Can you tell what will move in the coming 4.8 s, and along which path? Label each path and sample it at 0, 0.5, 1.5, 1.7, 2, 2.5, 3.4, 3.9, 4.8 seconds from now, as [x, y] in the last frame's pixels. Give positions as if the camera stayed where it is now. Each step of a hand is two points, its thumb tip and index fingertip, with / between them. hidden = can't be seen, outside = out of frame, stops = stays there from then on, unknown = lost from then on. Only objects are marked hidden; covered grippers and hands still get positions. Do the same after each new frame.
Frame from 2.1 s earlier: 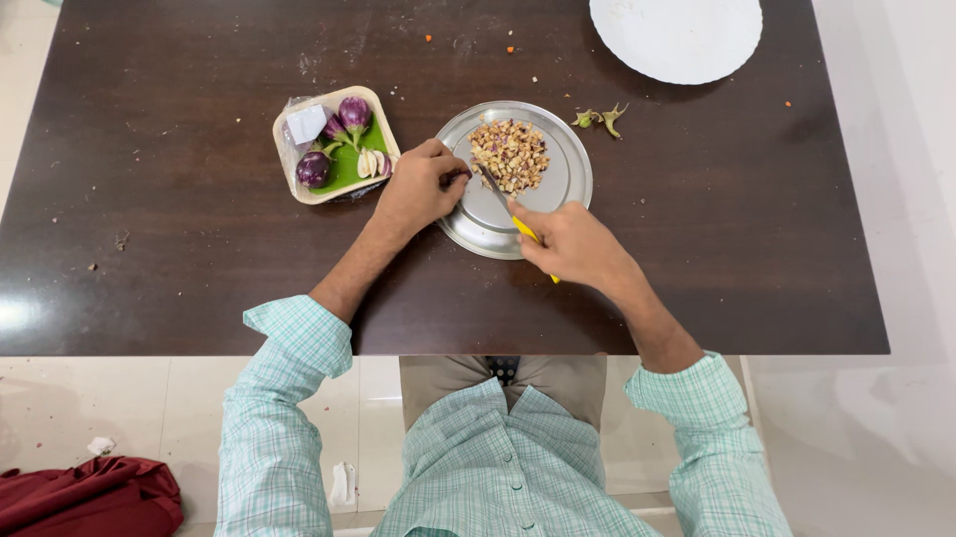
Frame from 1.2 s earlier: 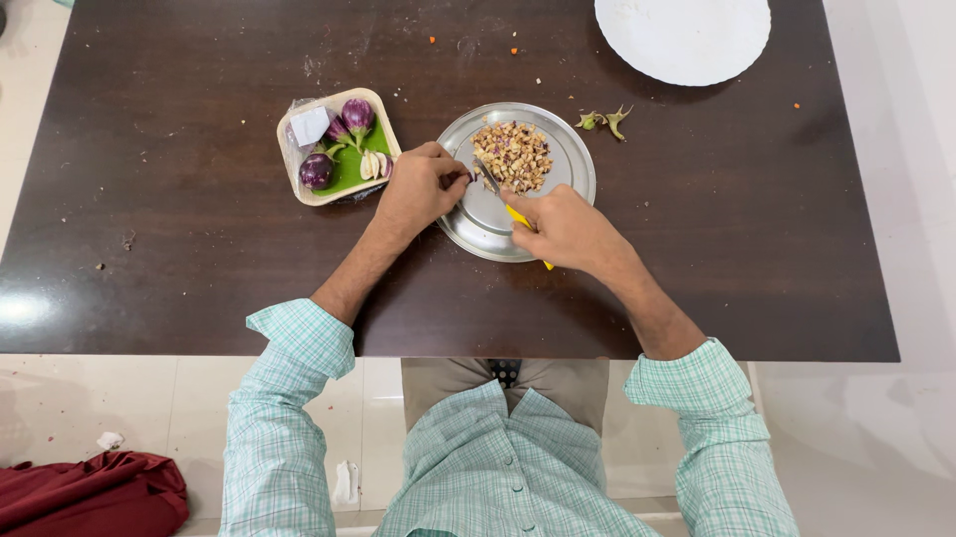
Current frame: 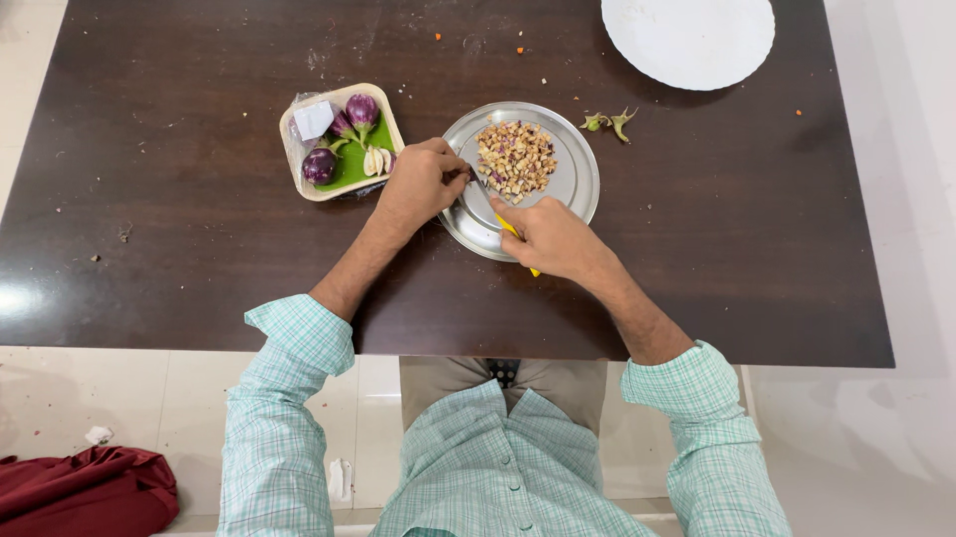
left hand: [464, 175]/[466, 164] [471, 179]/[471, 171] [465, 180]/[464, 169] [464, 175]/[464, 166] [467, 178]/[468, 168] [461, 175]/[461, 167] [464, 178]/[461, 171] [465, 171]/[460, 168] [438, 151]/[450, 117]
right hand: [506, 236]/[490, 197] [505, 237]/[493, 199] [505, 240]/[488, 204] [514, 253]/[495, 214] [518, 247]/[501, 208] [502, 238]/[487, 201] [505, 238]/[493, 202] [514, 253]/[493, 218] [521, 238]/[506, 196]

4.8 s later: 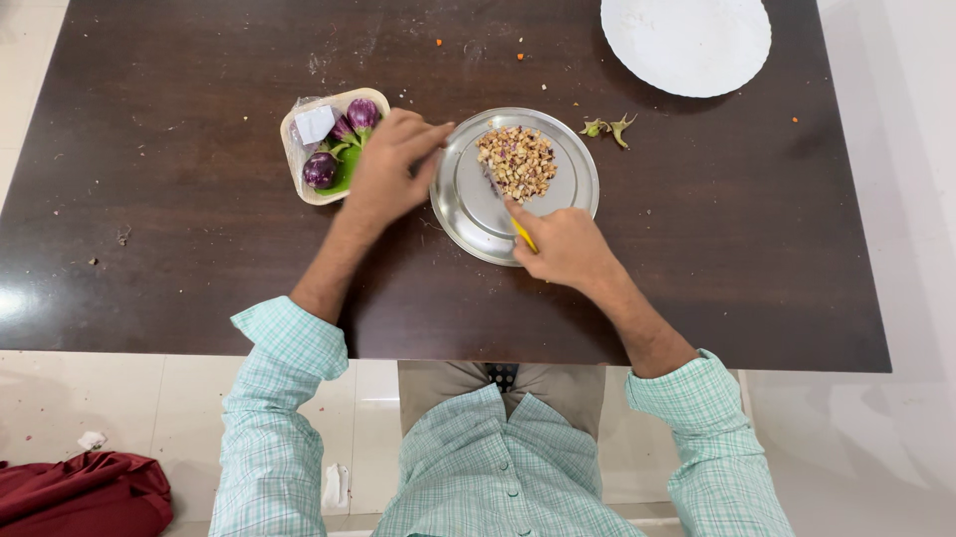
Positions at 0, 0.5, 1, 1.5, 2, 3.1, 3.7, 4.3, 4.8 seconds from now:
pale eggplant wedge: [376, 162] [376, 162] [426, 172] [473, 181] stops
left hand: [437, 155]/[450, 121] [405, 187]/[405, 139] [389, 132]/[387, 118] [456, 170]/[456, 169] [476, 187]/[477, 174] [466, 190]/[471, 177] stops

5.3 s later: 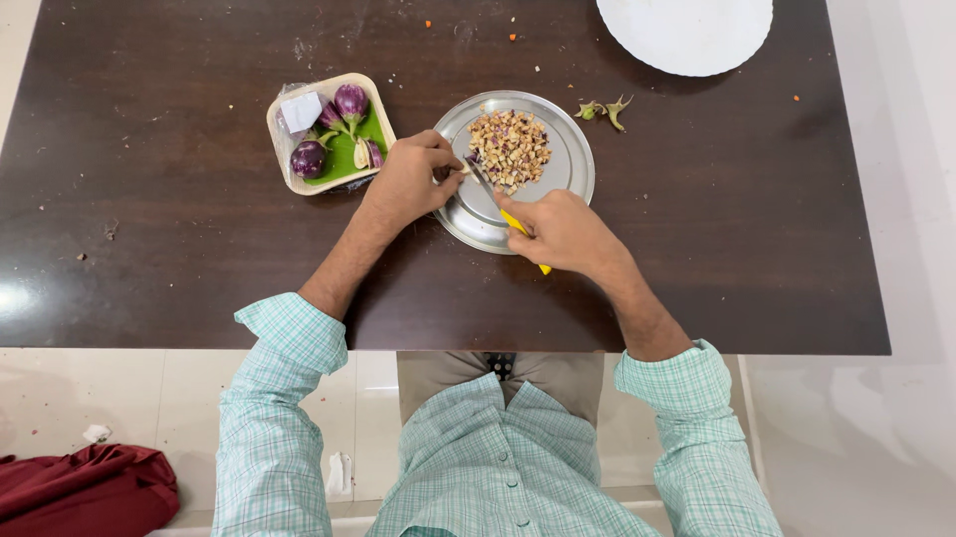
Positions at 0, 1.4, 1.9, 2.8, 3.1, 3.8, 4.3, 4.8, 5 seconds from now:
left hand: [460, 177]/[459, 165] [458, 176]/[461, 167] [461, 179]/[460, 170] [459, 173]/[460, 154] [455, 172]/[459, 156] [459, 174]/[471, 118] [459, 168]/[471, 123] [462, 171]/[467, 112] [460, 170]/[468, 113]
right hand: [513, 236]/[494, 196] [523, 248]/[501, 214] [514, 234]/[495, 195] [502, 233]/[485, 193] [503, 233]/[485, 195] [506, 230]/[489, 194] [515, 244]/[495, 207] [511, 231]/[491, 192] [506, 233]/[488, 193]

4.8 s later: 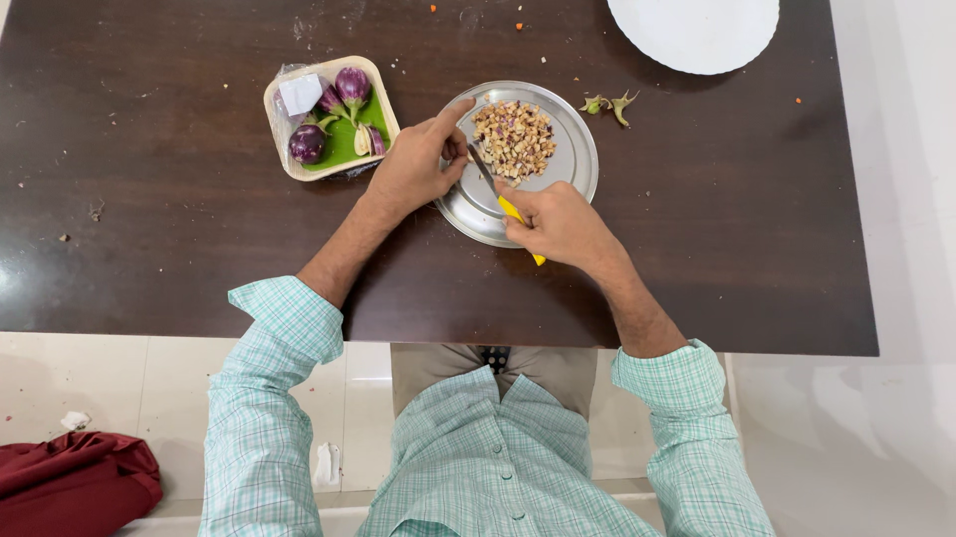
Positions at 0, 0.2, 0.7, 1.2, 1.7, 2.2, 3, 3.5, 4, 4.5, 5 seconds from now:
yellow-handled knife: [503, 203] [501, 205] [514, 222] [510, 205] [522, 194] [519, 194] [519, 195] [513, 199] [510, 202] [499, 202] [523, 235]
purple-skinned eggplant wedge: [376, 140] [376, 140] [376, 140] [376, 140] [377, 137] [377, 134] [402, 127] [471, 175] [475, 173] stops
left hand: [464, 161]/[472, 100] [461, 160]/[473, 101] [459, 157]/[471, 111] [456, 149]/[467, 103] [388, 130]/[400, 96] [384, 152]/[386, 120] [398, 133]/[395, 118] [461, 188]/[468, 176] [473, 186]/[465, 172] [471, 188]/[465, 176] [470, 177]/[467, 169]
right hand: [513, 224]/[493, 184] [508, 226]/[490, 185] [522, 242]/[503, 204] [515, 226]/[502, 185] [529, 214]/[516, 176] [525, 214]/[513, 177] [526, 214]/[512, 177] [517, 218]/[505, 183] [515, 224]/[502, 186] [503, 218]/[491, 183] [532, 258]/[514, 224]

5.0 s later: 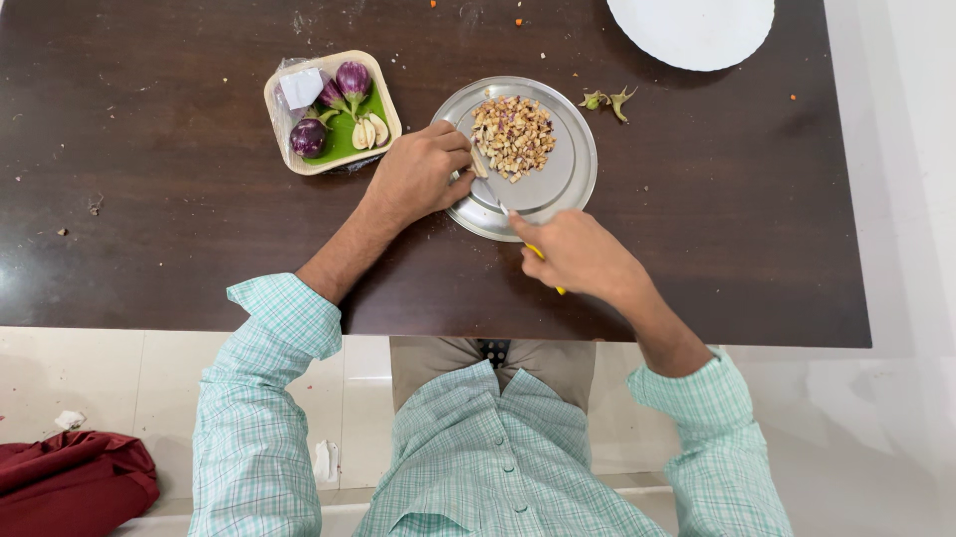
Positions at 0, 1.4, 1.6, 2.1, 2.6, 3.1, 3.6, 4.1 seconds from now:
yellow-handled knife: [521, 233] [521, 217] [518, 214] [506, 218] [515, 201] [517, 217] [500, 209] [512, 207]
purple-skinned eggplant wedge: [476, 166] [474, 172] [474, 172] [470, 167] [472, 163] [468, 167] [456, 167] [458, 165]
right hand: [531, 255]/[513, 222] [528, 241]/[516, 201] [524, 238]/[512, 200] [513, 235]/[497, 199] [521, 224]/[506, 186] [529, 239]/[506, 207] [508, 228]/[490, 192] [518, 228]/[502, 187]

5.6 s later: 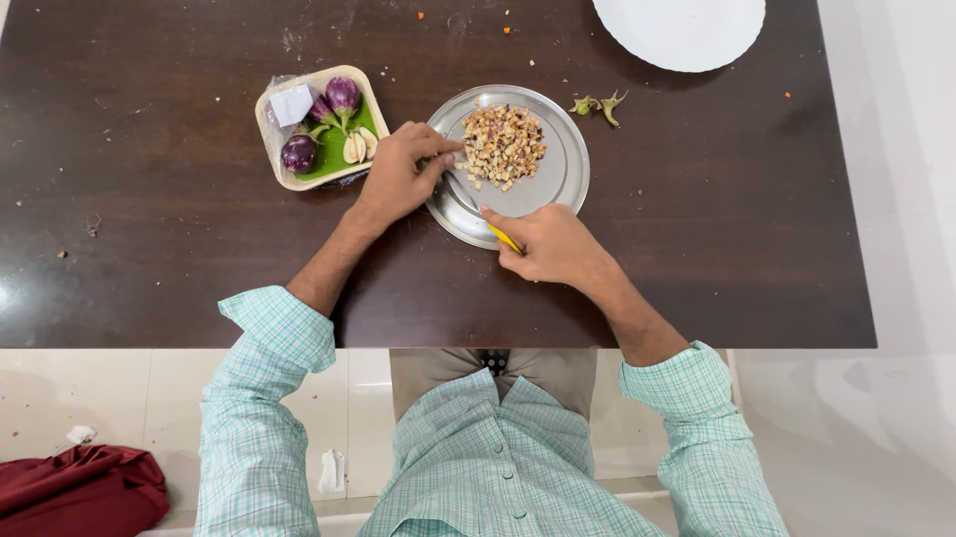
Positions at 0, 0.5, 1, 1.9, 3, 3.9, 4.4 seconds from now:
yellow-handled knife: [491, 227] [507, 206] [495, 216] [497, 225] [498, 214] [490, 217] [498, 239]
left hand: [451, 161]/[459, 150] [426, 156]/[439, 137] [453, 182]/[454, 172] [451, 176]/[452, 166] [450, 174]/[449, 165] [450, 172]/[446, 165] [455, 162]/[448, 160]
right hand: [504, 244]/[481, 213] [513, 222]/[498, 188] [504, 236]/[486, 201] [508, 243]/[484, 210] [507, 236]/[490, 198] [497, 239]/[482, 201] [504, 260]/[482, 219]

